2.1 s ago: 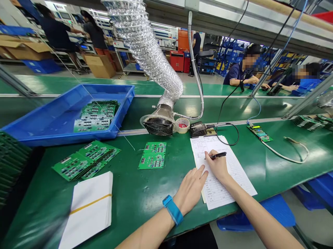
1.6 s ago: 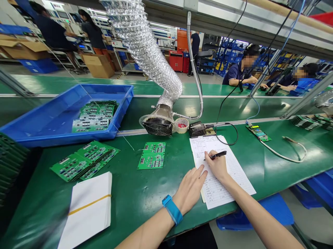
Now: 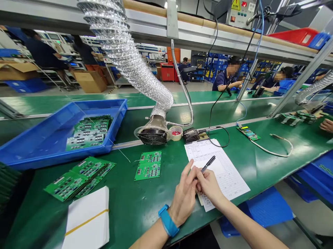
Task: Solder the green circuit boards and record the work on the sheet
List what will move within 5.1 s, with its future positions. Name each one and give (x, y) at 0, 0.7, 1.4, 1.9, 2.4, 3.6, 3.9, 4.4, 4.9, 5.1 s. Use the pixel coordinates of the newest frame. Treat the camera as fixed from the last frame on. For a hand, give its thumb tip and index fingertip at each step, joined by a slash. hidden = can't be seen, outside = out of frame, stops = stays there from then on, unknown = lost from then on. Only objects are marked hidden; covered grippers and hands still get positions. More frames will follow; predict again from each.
black marker pen: (206, 166) (208, 169) (213, 155) (210, 158) stops
left hand: (193, 182)/(195, 166) (202, 183)/(206, 175) (203, 186)/(205, 178) (202, 186)/(205, 179) (202, 185)/(204, 180) (202, 185)/(203, 181) (202, 186)/(203, 182) (202, 185)/(203, 181) (202, 181)/(204, 178) (202, 181)/(203, 179)
right hand: (197, 168)/(196, 182) (200, 171)/(200, 177) (201, 154)/(206, 158) (201, 154)/(203, 162) (201, 155)/(204, 163) (202, 154)/(205, 163) stops

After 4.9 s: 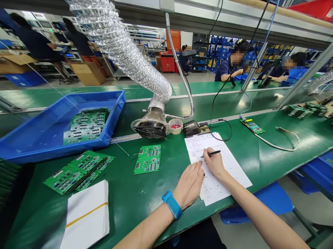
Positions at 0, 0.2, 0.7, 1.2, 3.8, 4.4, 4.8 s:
black marker pen: (211, 154) (212, 153) (213, 153) (213, 152) (219, 153) stops
right hand: (204, 149)/(208, 158) (205, 149)/(208, 158) (206, 149)/(209, 158) (207, 148)/(209, 157) (212, 148)/(213, 158) (212, 148)/(213, 158) (214, 147)/(215, 157)

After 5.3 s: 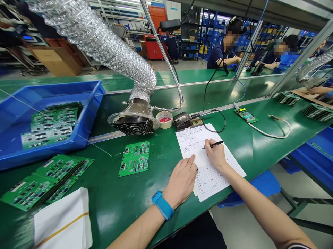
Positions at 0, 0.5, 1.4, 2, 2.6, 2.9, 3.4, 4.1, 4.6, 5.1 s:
black marker pen: (214, 145) (214, 144) (215, 144) (217, 152) (211, 146) (210, 144) (209, 144) (220, 142) (220, 147) (217, 146)
right hand: (206, 140)/(208, 151) (207, 140)/(209, 150) (208, 139)/(208, 149) (205, 152)/(204, 150) (204, 150)/(204, 152) (203, 149)/(203, 151) (203, 149)/(203, 151) (210, 142)/(209, 144) (209, 141)/(210, 148) (209, 141)/(212, 150)

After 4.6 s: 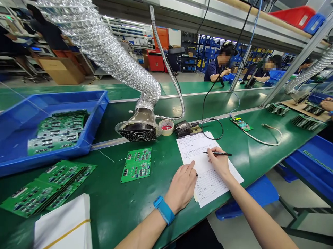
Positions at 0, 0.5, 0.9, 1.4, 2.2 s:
black marker pen: (218, 154) (215, 152) (216, 152) (225, 157) (210, 163)
right hand: (208, 148)/(209, 154) (208, 147)/(210, 156) (208, 148)/(211, 157) (215, 149)/(212, 159) (201, 160)/(194, 168)

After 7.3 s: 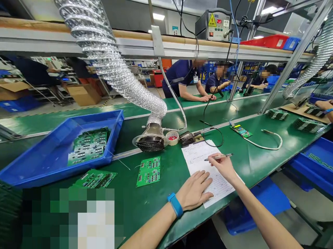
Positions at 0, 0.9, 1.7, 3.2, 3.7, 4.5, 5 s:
clear and silver ballpoint pen: (219, 157) (208, 159) (204, 176) (208, 160) stops
left hand: (213, 196)/(213, 180) (212, 192)/(212, 179) (206, 180)/(207, 172) (209, 189)/(208, 178) stops
right hand: (209, 157)/(209, 159) (199, 153)/(200, 161) (196, 159)/(201, 168) (199, 154)/(202, 164) stops

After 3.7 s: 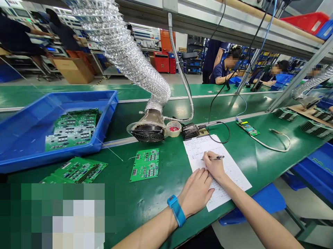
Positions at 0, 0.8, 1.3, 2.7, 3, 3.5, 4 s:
clear and silver ballpoint pen: (214, 158) (217, 158) (216, 158) (221, 158) (220, 158) (221, 157) (223, 158)
right hand: (205, 152)/(209, 162) (207, 151)/(208, 160) (207, 152)/(209, 161) (213, 151)/(213, 160) (211, 151)/(214, 161) (212, 151)/(214, 161) (215, 151)/(216, 160)

